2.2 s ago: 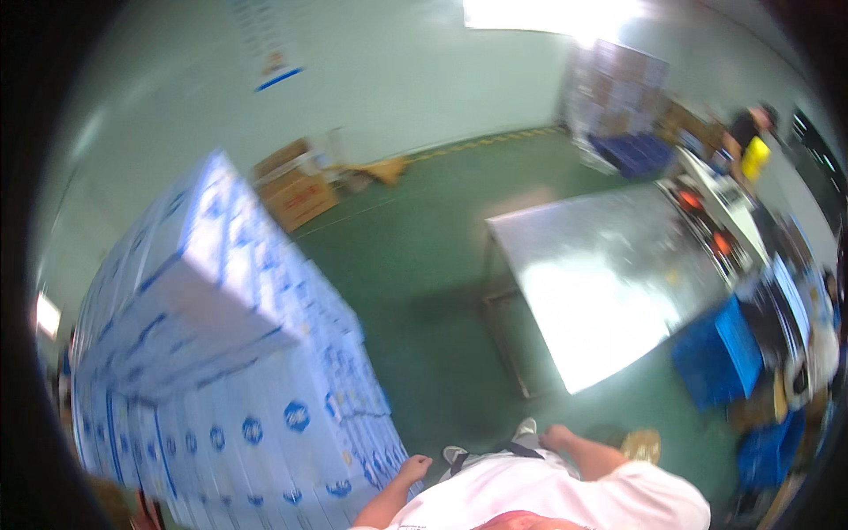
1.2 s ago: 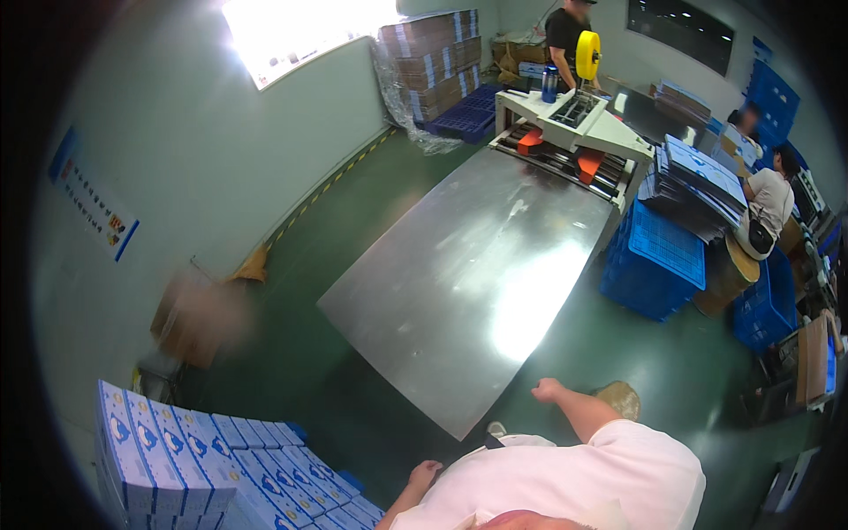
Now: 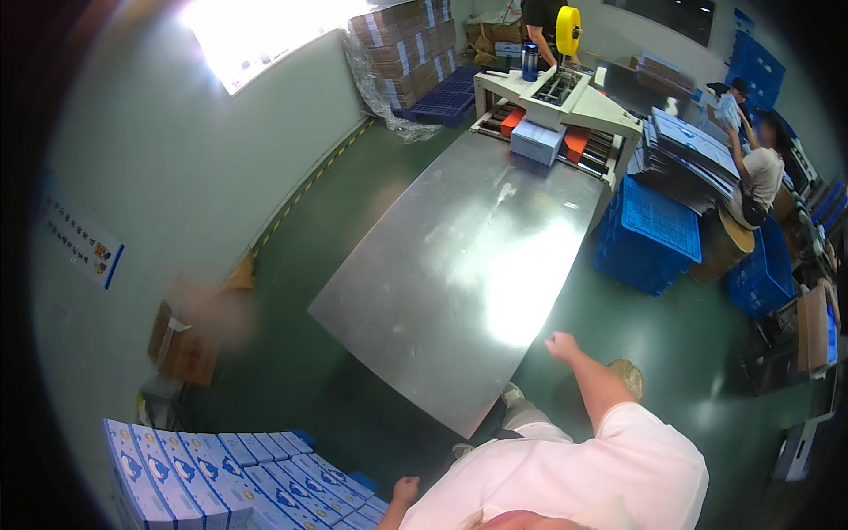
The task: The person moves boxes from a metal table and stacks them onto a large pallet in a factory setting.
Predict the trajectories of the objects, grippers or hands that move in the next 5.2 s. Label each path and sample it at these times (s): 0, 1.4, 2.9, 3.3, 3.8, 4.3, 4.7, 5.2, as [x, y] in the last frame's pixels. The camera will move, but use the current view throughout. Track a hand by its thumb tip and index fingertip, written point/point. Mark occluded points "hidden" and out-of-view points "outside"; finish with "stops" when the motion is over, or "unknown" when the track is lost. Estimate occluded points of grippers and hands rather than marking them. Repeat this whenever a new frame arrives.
light blue printed carton: [537, 140] [510, 207] outside outside stops
left hand: [420, 478]/[418, 481] [457, 446]/[456, 449] outside outside outside outside outside outside
right hand: [547, 343]/[552, 341] [494, 285]/[501, 252] outside outside [450, 432]/[456, 425] [436, 468]/[441, 463] [444, 464]/[443, 460] outside

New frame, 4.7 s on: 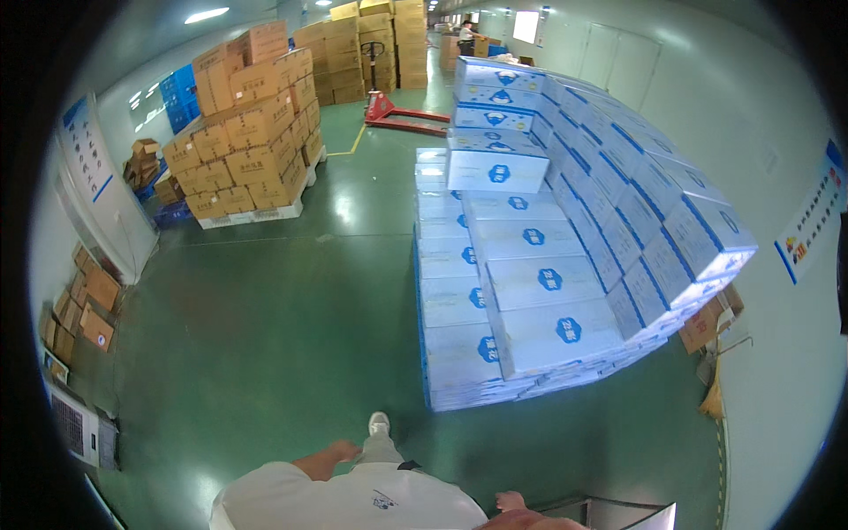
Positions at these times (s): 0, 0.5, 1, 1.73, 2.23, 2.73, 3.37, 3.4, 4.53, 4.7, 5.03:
light blue printed carton: [497, 167] [497, 167] [497, 167] [504, 171] [509, 193] [506, 171] [512, 169] stops
left hand: [360, 454]/[362, 452] [311, 384]/[309, 387] [318, 353]/[317, 357] [376, 237]/[373, 243] [450, 155]/[446, 162] [468, 152]/[465, 158] [462, 173]/[463, 174] [464, 174]/[465, 175] [393, 286]/[402, 293] [391, 308]/[401, 315] [395, 366]/[405, 372]
right hand: [497, 500]/[499, 501] [414, 380]/[417, 385] [474, 242]/[475, 248] [504, 171]/[512, 185] [503, 200]/[524, 219] [503, 178]/[520, 190] [509, 188]/[516, 197] [501, 192]/[507, 201] [347, 337]/[345, 345] [308, 375]/[304, 378] [292, 371]/[289, 370]

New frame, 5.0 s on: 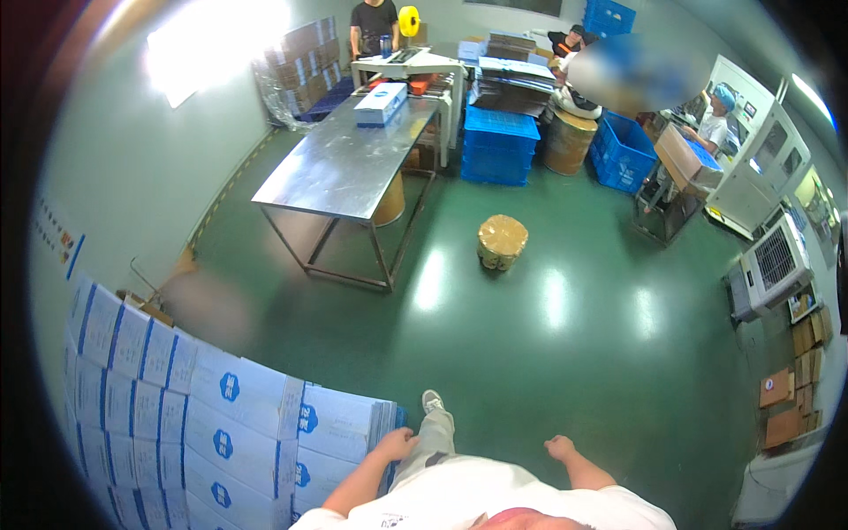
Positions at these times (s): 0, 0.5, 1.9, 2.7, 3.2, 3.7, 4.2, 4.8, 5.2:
light blue printed carton: [380, 103] [380, 103] [380, 103] [380, 109] [362, 175] [359, 197] [307, 283] outside outside
left hand: [417, 438]/[410, 433] [440, 305]/[433, 305] [373, 284]/[374, 289] [391, 230]/[391, 240] [350, 225]/[360, 239] [334, 216]/[341, 224] [281, 303]/[271, 323] [352, 433]/[362, 434] [354, 363]/[367, 369]
right hand: [545, 443]/[550, 445] [531, 400]/[534, 409] [405, 142]/[406, 141] [381, 137]/[378, 124] [373, 144]/[371, 141] [366, 153]/[365, 167] [304, 214]/[305, 231] [293, 303]/[292, 308] [347, 231]/[351, 232]

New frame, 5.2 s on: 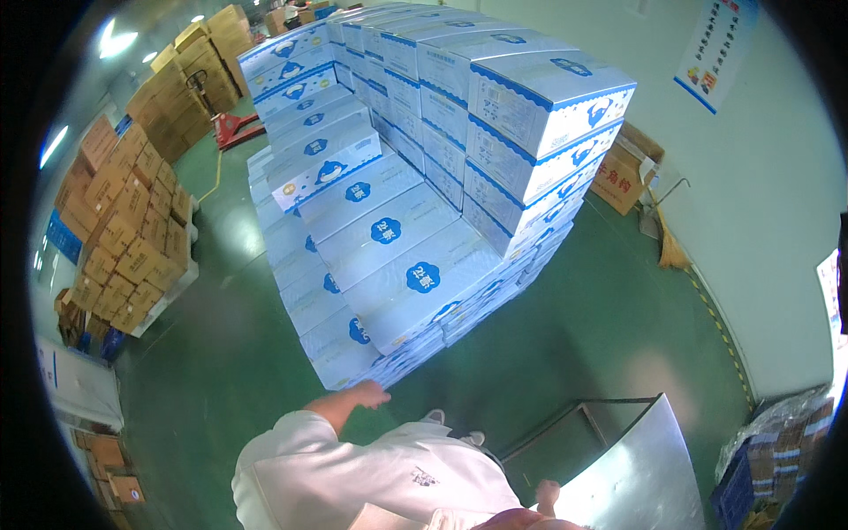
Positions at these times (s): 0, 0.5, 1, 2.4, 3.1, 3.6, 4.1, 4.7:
light blue printed carton: [322, 160] [322, 160] [328, 157] hidden hidden hidden hidden [333, 145]
light blue printed carton: hidden hidden hidden outside outside outside [639, 525] [585, 460]
left hand: [390, 398]/[380, 403] [321, 277]/[313, 286] [289, 186]/[277, 201] [491, 394]/[486, 387] [478, 374]/[473, 364] [528, 401]/[522, 392] [556, 429]/[542, 426] [568, 424]/[560, 402]
right hand: [543, 480]/[540, 482] [521, 447]/[526, 443] [539, 452]/[541, 450] [589, 517]/[587, 517] outside outside [577, 490]/[598, 489] [602, 503]/[582, 510]

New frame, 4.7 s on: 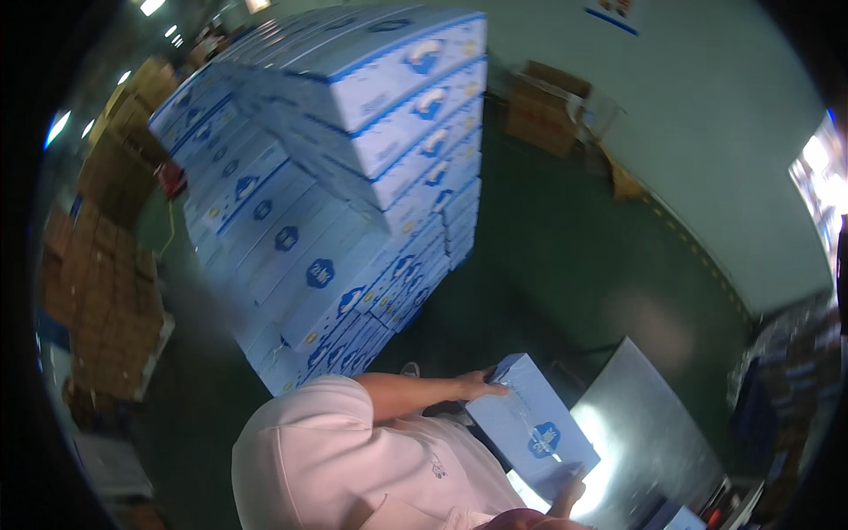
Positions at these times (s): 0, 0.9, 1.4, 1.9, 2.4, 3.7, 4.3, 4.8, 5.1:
light blue printed carton: [533, 427] [251, 217] [249, 204] [242, 198] stops
light blue printed carton: [677, 519] [677, 519] [677, 519] [677, 519] [677, 519] [665, 521] [656, 515] [583, 460] [543, 441]
left hand: [504, 391]/[498, 367] [205, 259]/[209, 262] [235, 244]/[208, 252] [257, 242]/[234, 235] [410, 369]/[412, 363] [446, 388]/[440, 379] [456, 393]/[455, 387] [510, 391]/[498, 387] [527, 383]/[522, 397]
right hand: [585, 464]/[567, 474] [294, 250]/[298, 225] [494, 403]/[499, 402] [442, 347]/[450, 347] [478, 423]/[482, 424] [660, 508]/[671, 516] [641, 502]/[656, 511] [547, 467]/[567, 455] [609, 466]/[604, 478]

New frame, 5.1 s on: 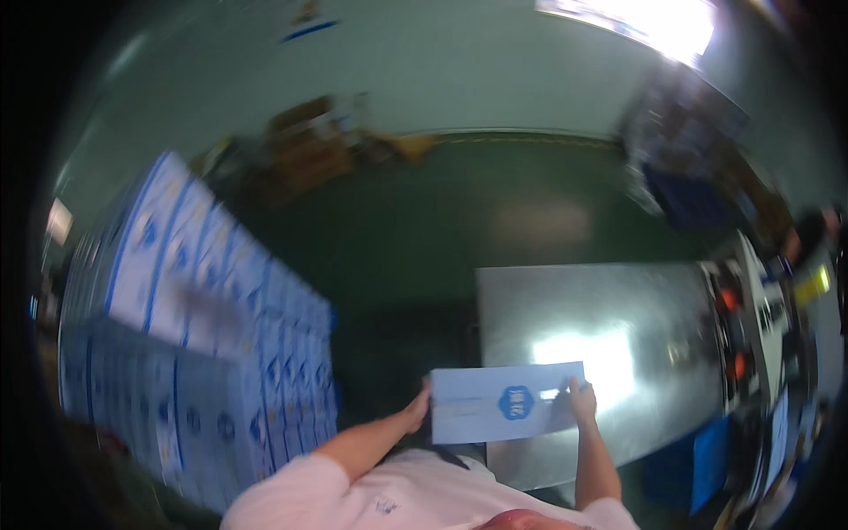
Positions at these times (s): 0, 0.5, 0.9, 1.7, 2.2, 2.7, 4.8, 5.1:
light blue printed carton: [507, 403] [392, 412] [201, 446] [178, 415] [181, 413] [181, 413] hidden hidden
light blue printed carton: hidden hidden hidden hidden hidden [681, 382] [663, 372] [535, 403]
left hand: [430, 381]/[445, 390] [342, 411]/[329, 388] [197, 485]/[195, 472] [181, 465]/[187, 472] [181, 449]/[170, 449] [332, 427]/[331, 410] [445, 405]/[437, 405] [440, 368]/[460, 381]
right hand: [575, 378]/[584, 388] [499, 374]/[494, 379] [242, 406]/[238, 378] [364, 426]/[371, 416] [431, 423]/[434, 419] [411, 422]/[420, 421] [565, 406]/[587, 395] [584, 414]/[596, 414]

